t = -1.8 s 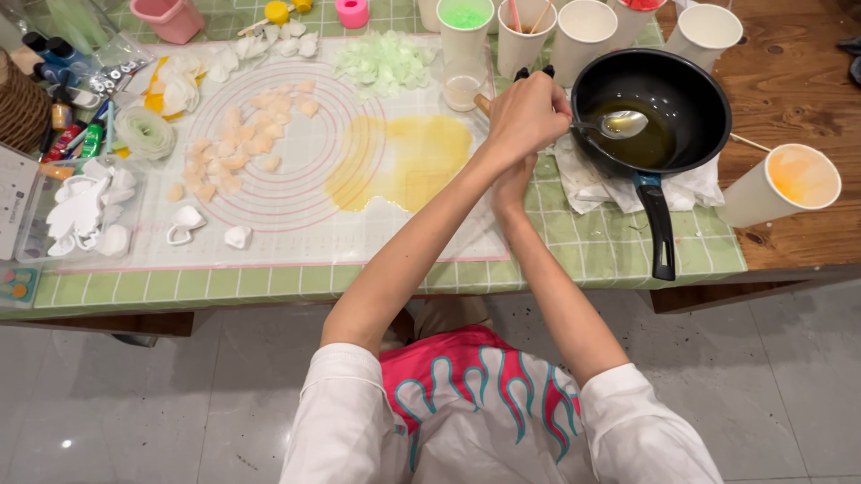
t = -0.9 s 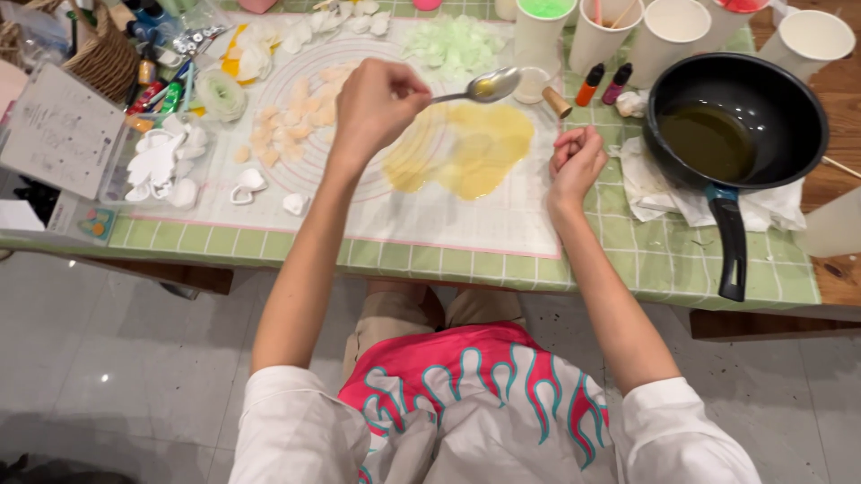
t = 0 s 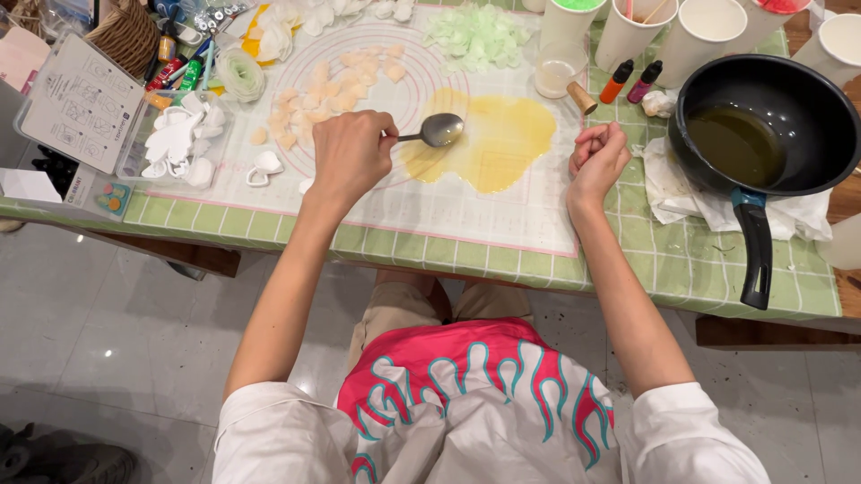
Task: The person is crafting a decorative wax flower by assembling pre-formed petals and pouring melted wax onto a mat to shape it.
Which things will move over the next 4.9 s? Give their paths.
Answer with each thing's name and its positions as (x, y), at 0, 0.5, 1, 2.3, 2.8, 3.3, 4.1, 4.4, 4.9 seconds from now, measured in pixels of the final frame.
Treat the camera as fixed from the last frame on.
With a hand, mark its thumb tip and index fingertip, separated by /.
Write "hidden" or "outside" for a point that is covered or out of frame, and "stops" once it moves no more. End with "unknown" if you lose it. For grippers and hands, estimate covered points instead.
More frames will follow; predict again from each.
metal spoon: (428, 133) (439, 109) (423, 116) (436, 116) (436, 113) (424, 115) (749, 104) (721, 144) (773, 159)
left hand: (385, 139)/(389, 139) (396, 120)/(407, 121) (382, 118)/(386, 115) (399, 119)/(399, 115) (397, 118)/(397, 114) (389, 121)/(387, 117) (693, 93)/(708, 74) (697, 134)/(724, 88) (707, 132)/(711, 115)
right hand: (621, 124)/(587, 143) (619, 124)/(585, 143) (618, 123)/(584, 143) (615, 124)/(582, 144) (615, 124)/(582, 144) (614, 123)/(580, 143) (600, 130)/(580, 136) (609, 118)/(577, 136) (616, 122)/(584, 137)

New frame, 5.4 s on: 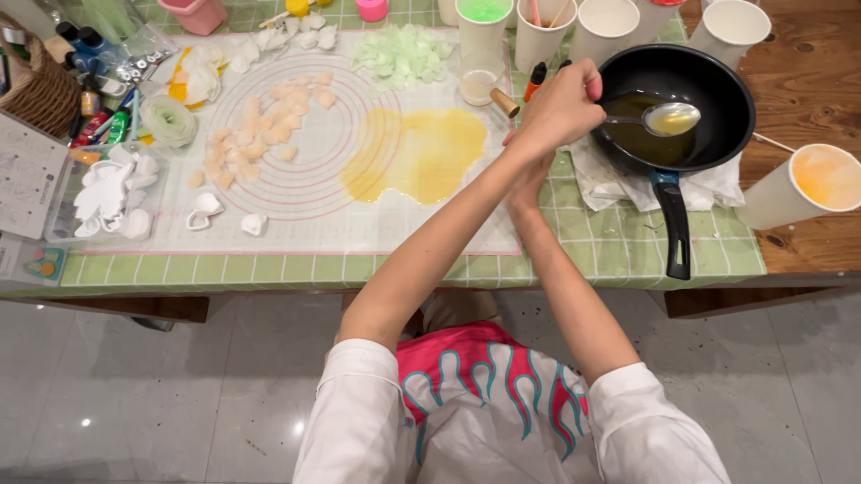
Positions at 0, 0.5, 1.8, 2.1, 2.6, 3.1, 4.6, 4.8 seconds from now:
metal spoon: (651, 120) (463, 87) (365, 163) (363, 168) (362, 171) (361, 166) (367, 126) (368, 139)
left hand: (592, 112)/(587, 95) (404, 102)/(386, 88) (319, 173)/(306, 157) (316, 173)/(306, 161) (313, 184)/(298, 175) (311, 180)/(295, 169) (334, 137)/(332, 124) (329, 151)/(339, 138)
right hand: (520, 138)/(518, 141) (562, 127)/(533, 144) (557, 126)/(530, 147) stops

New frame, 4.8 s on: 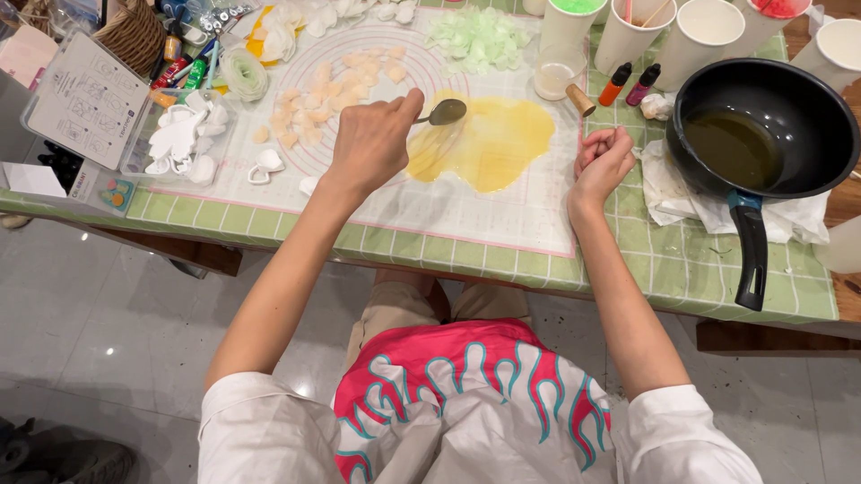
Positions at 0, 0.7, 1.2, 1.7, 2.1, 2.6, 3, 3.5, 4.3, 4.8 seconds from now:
metal spoon: (437, 116) (651, 67) (713, 135) (726, 111) (737, 155) (733, 103) (571, 44) (420, 107) (423, 102) (425, 102)
left hand: (395, 123)/(409, 111) (577, 73)/(567, 45) (685, 123)/(702, 76) (693, 100)/(688, 75) (709, 132)/(706, 100) (668, 99)/(658, 81) (512, 57)/(487, 39) (377, 117)/(357, 102) (386, 108)/(378, 90) (384, 107)/(371, 92)
right hand: (627, 128)/(593, 146) (631, 127)/(596, 143) (586, 127)/(584, 131) (592, 132)/(593, 134) (624, 119)/(591, 135) (609, 128)/(596, 140) (631, 124)/(600, 143) stops

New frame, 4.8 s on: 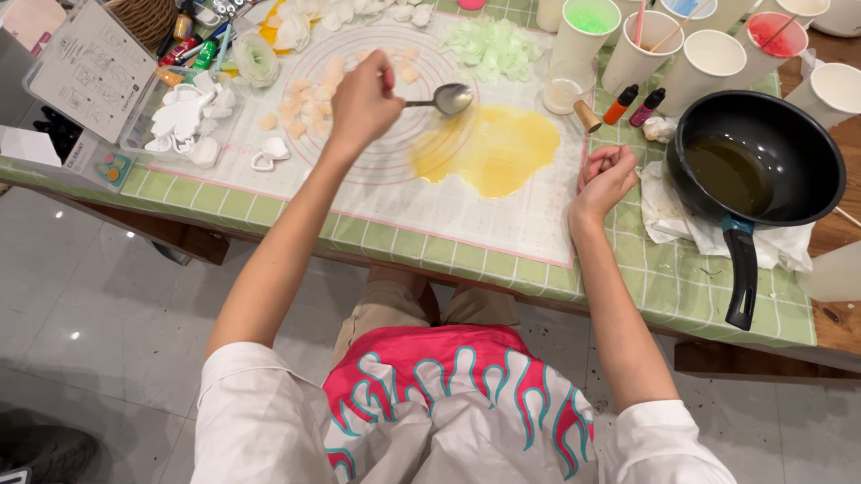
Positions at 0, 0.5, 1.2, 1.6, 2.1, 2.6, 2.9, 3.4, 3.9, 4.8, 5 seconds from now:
metal spoon: (439, 101) (435, 122) (439, 101) (432, 102) (428, 100) (425, 97) (428, 108) (428, 103) (413, 116) (409, 127) (403, 119)
left hand: (397, 101)/(386, 85) (392, 122)/(377, 108) (398, 102)/(383, 90) (393, 97)/(382, 83) (391, 99)/(379, 88) (388, 100)/(375, 90) (386, 108)/(372, 97) (388, 100)/(376, 92) (372, 119)/(357, 109) (365, 131)/(350, 119) (360, 125)/(344, 113)

